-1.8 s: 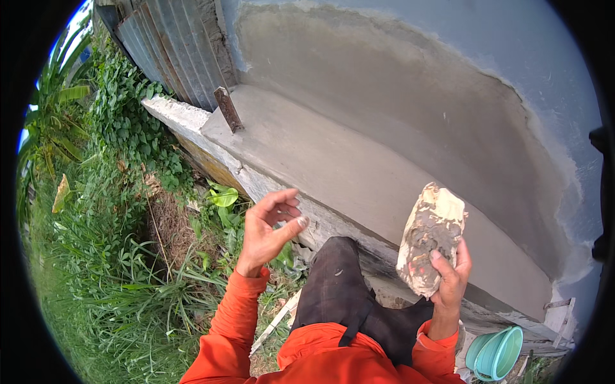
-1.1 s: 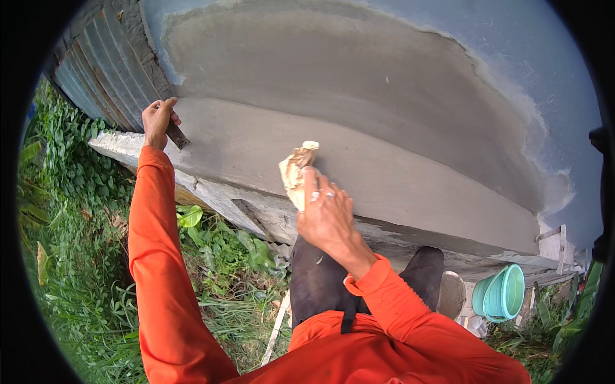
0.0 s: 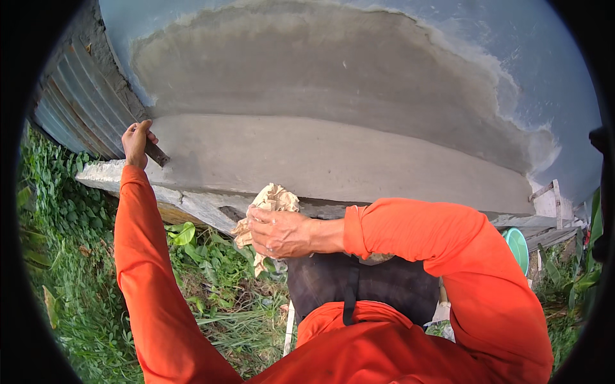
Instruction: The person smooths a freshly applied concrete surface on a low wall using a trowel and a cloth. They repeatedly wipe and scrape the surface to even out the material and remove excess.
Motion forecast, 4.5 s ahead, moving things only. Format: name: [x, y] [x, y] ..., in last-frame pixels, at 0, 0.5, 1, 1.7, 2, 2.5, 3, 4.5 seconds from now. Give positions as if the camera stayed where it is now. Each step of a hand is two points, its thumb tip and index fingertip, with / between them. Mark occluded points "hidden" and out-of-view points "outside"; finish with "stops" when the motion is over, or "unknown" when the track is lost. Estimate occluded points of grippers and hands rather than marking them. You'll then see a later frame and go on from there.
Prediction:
crumpled tan cement-bag paper: [268, 216] [425, 230] [380, 221] [294, 144] [193, 195] [187, 193] [178, 204] [253, 129]
right hand: [271, 244]/[261, 234] [411, 254]/[409, 245] [378, 245]/[378, 235] [329, 163]/[312, 133] [229, 195]/[209, 181] [212, 180]/[201, 173] [187, 195]/[181, 194] [266, 148]/[261, 143]

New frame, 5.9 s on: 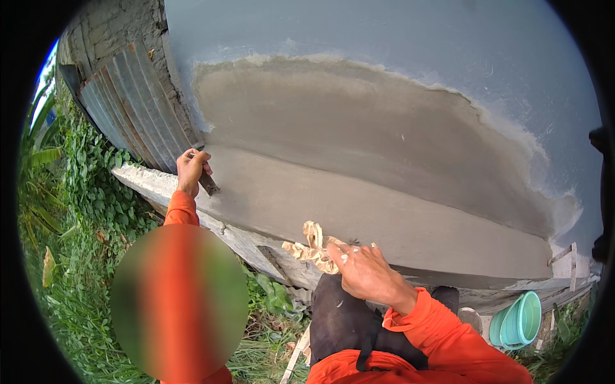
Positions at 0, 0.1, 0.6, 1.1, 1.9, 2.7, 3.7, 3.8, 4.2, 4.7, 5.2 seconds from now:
crumpled tan cement-bag paper: [320, 250] [311, 219] [275, 168] [254, 176] [265, 245] [153, 220] [177, 198] [169, 183] [195, 165] [191, 155] [186, 164]
left hand: [206, 155]/[203, 158] [208, 155]/[203, 158] [212, 154]/[208, 157] [214, 153]/[210, 157] [235, 264]/[243, 239] [167, 244]/[155, 226] [174, 204]/[183, 191] [168, 200]/[176, 185] [195, 181]/[198, 177] [211, 151]/[207, 152] [190, 180]/[198, 168]
right hand: [360, 258]/[352, 243] [347, 235]/[340, 222] [280, 188]/[276, 180] [250, 195]/[245, 187] [279, 252]/[268, 231] [192, 158]/[201, 154] stops

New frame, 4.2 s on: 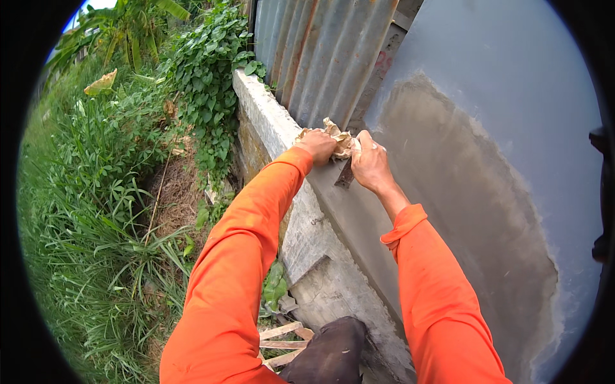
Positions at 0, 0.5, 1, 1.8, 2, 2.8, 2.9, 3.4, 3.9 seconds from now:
crumpled tan cement-bag paper: [332, 142] [334, 131] [332, 135] [321, 150] [298, 178] [258, 148] [280, 147] [304, 217] [318, 195]
left hand: [321, 154]/[324, 153] [355, 144]/[349, 141] [323, 152]/[338, 148] [325, 178]/[335, 170] [293, 204]/[306, 200] [268, 176]/[272, 152] [281, 172]/[285, 149] [294, 252]/[310, 231] [320, 230]/[335, 206]

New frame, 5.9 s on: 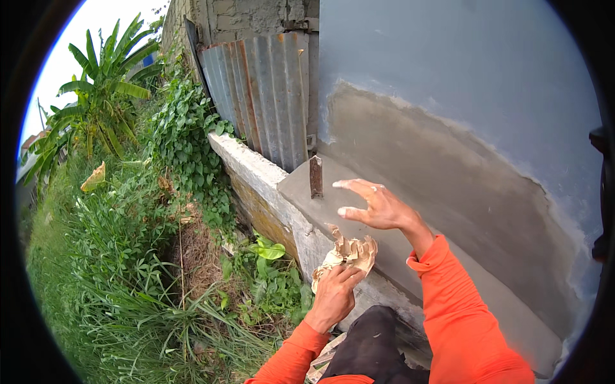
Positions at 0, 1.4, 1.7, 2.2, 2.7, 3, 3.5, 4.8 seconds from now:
crumpled tan cement-bag paper: [346, 259] [336, 204] [339, 195] [324, 201] [344, 164] [347, 175] [353, 169] [348, 191]
left hand: [348, 288]/[364, 274] [334, 179]/[321, 172] [335, 177]/[323, 170] [338, 168]/[323, 169] [329, 155]/[322, 149] [326, 158]/[323, 151] [336, 154]/[323, 147] [337, 154]/[325, 146]
right hand: [345, 218]/[338, 185] [338, 209]/[336, 205] [318, 204]/[310, 194] [326, 209]/[323, 207] [329, 169]/[324, 165] [340, 187]/[336, 183] [347, 178]/[344, 170] [354, 205]/[343, 193]

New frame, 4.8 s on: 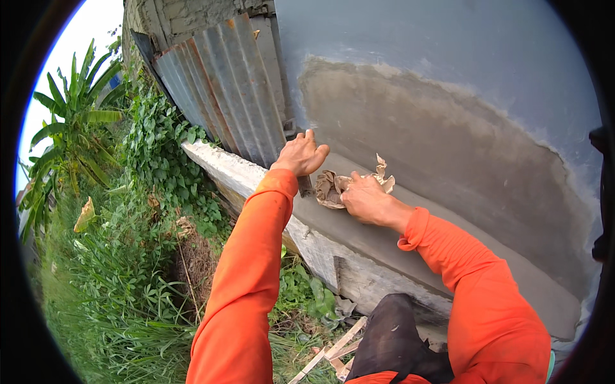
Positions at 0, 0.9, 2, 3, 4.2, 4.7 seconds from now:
crumpled tan cement-bag paper: [344, 188] [459, 338] [474, 343] [470, 315] [406, 330] [382, 314]
left hand: [323, 148]/[307, 140] [443, 239]/[445, 195] [464, 343]/[468, 325] [450, 334]/[455, 311] [399, 334]/[408, 326] [374, 321]/[366, 303]
right hand: [353, 203]/[338, 190] [453, 337]/[458, 314] [490, 344]/[492, 324] [478, 324]/[496, 289] [418, 310]/[416, 298] [409, 310]/[410, 298]

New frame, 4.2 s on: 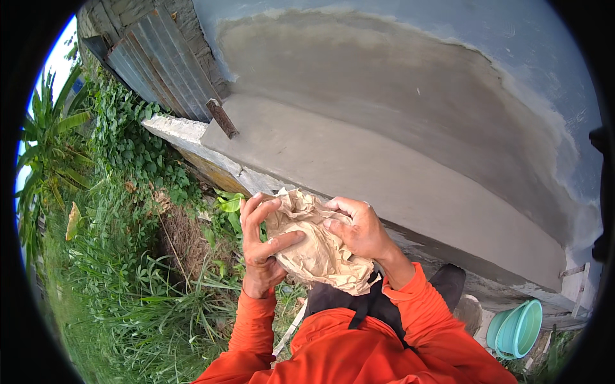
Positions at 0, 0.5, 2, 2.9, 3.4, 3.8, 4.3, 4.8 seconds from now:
crumpled tan cement-bag paper: [312, 242] [291, 227] [293, 258] [287, 235] [297, 239] [295, 235] [296, 241] [295, 242]
left hand: [304, 246]/[303, 234] [286, 236]/[280, 219] [283, 248]/[282, 234] [286, 230]/[267, 225] [298, 234]/[276, 213] [281, 222]/[275, 216] [268, 231]/[265, 224] [287, 245]/[280, 242]
right hand: [327, 222]/[324, 210] [316, 222]/[314, 209] [297, 236]/[295, 203] [300, 249]/[304, 208] [299, 245]/[298, 226] [311, 249]/[327, 214] [326, 241]/[317, 224] [310, 238]/[305, 230]

